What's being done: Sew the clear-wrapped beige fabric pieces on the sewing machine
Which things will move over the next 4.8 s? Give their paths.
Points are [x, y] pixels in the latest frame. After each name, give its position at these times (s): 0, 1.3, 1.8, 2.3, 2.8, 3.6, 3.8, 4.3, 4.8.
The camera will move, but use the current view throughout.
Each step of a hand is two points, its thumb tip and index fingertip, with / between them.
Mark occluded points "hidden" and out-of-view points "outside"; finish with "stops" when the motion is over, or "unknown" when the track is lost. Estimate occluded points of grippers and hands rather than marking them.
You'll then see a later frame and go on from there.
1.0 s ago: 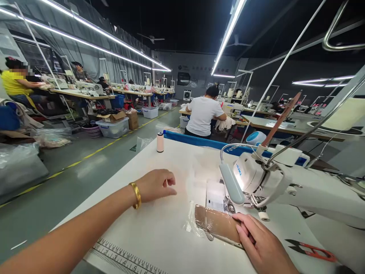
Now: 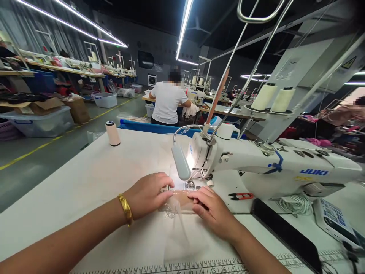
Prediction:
sheer pale fabric piece: [176, 207] [189, 198] [203, 217] [198, 198] [180, 198] [181, 199] [185, 199] stops
left hand: [174, 198]/[174, 198] [178, 188]/[169, 199] [200, 207]/[187, 216] [192, 186]/[182, 200] [179, 194]/[175, 190] [181, 183]/[181, 185] [184, 190]/[180, 202] [186, 197]/[189, 203] [186, 198]/[184, 205]
right hand: [191, 204]/[187, 199] [203, 187]/[208, 193] [224, 200]/[227, 205] [206, 192]/[211, 200] [199, 250]/[192, 238] [188, 236]/[189, 243] [188, 235]/[189, 241] [187, 234]/[188, 241] [196, 211]/[190, 211]

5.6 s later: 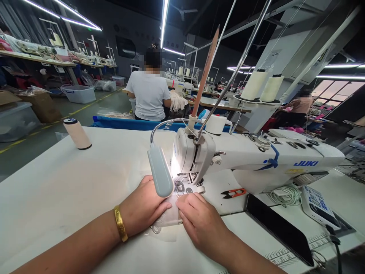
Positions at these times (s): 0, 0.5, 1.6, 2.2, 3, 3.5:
sheer pale fabric piece: [172, 209] [172, 207] [173, 207] [174, 202] [174, 200] [178, 194]
left hand: [168, 200]/[170, 201] [167, 200]/[169, 202] [167, 207]/[164, 219] [168, 202]/[168, 213] [167, 202]/[162, 216] [167, 192]/[164, 205]
right hand: [185, 210]/[177, 215] [185, 211]/[177, 217] [183, 212]/[176, 215] [183, 212]/[173, 210] [184, 210]/[174, 210] [187, 203]/[178, 195]

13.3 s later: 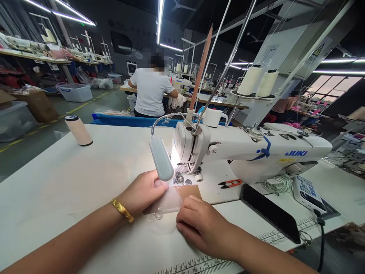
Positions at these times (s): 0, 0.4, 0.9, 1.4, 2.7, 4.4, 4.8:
left hand: [168, 185]/[158, 187] [161, 189]/[161, 184] [163, 185]/[164, 187] [170, 193]/[176, 196] [174, 200]/[171, 195] unknown
right hand: [180, 222]/[182, 231] [181, 224]/[180, 228] [182, 224]/[183, 229] [183, 225]/[184, 231] [184, 203]/[177, 204] [183, 201]/[174, 199] [185, 200]/[173, 196]

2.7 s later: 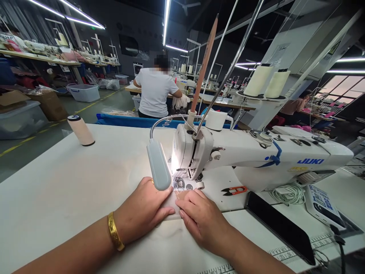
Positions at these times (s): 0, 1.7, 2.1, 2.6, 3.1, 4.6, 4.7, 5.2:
sheer pale fabric piece: [173, 203] [174, 204] [173, 203] [174, 202] [175, 198] [177, 190] [177, 191] [172, 186]
right hand: [184, 210]/[176, 210] [183, 207]/[173, 205] [185, 207]/[173, 202] [185, 205]/[174, 203] [185, 207]/[175, 205] [190, 193]/[183, 185] [190, 195]/[183, 186] [189, 202]/[182, 197]

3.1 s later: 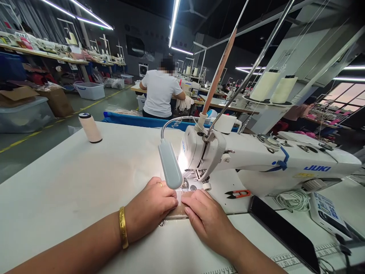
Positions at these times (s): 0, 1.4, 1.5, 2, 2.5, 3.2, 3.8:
sheer pale fabric piece: [180, 198] [183, 190] [182, 191] [176, 186] hidden hidden hidden
sheer pale fabric piece: hidden hidden hidden hidden hidden [182, 209] [191, 209]
left hand: [171, 199]/[173, 211] [174, 186]/[175, 194] [174, 187]/[175, 196] [174, 183]/[173, 181] [108, 192]/[102, 194] [168, 225]/[172, 227] [175, 219]/[168, 213]
right hand: [190, 207]/[179, 205] [195, 193]/[188, 185] [195, 195]/[188, 186] [193, 202]/[186, 197] [190, 204]/[184, 203] [189, 207]/[182, 206] [204, 213]/[210, 216]

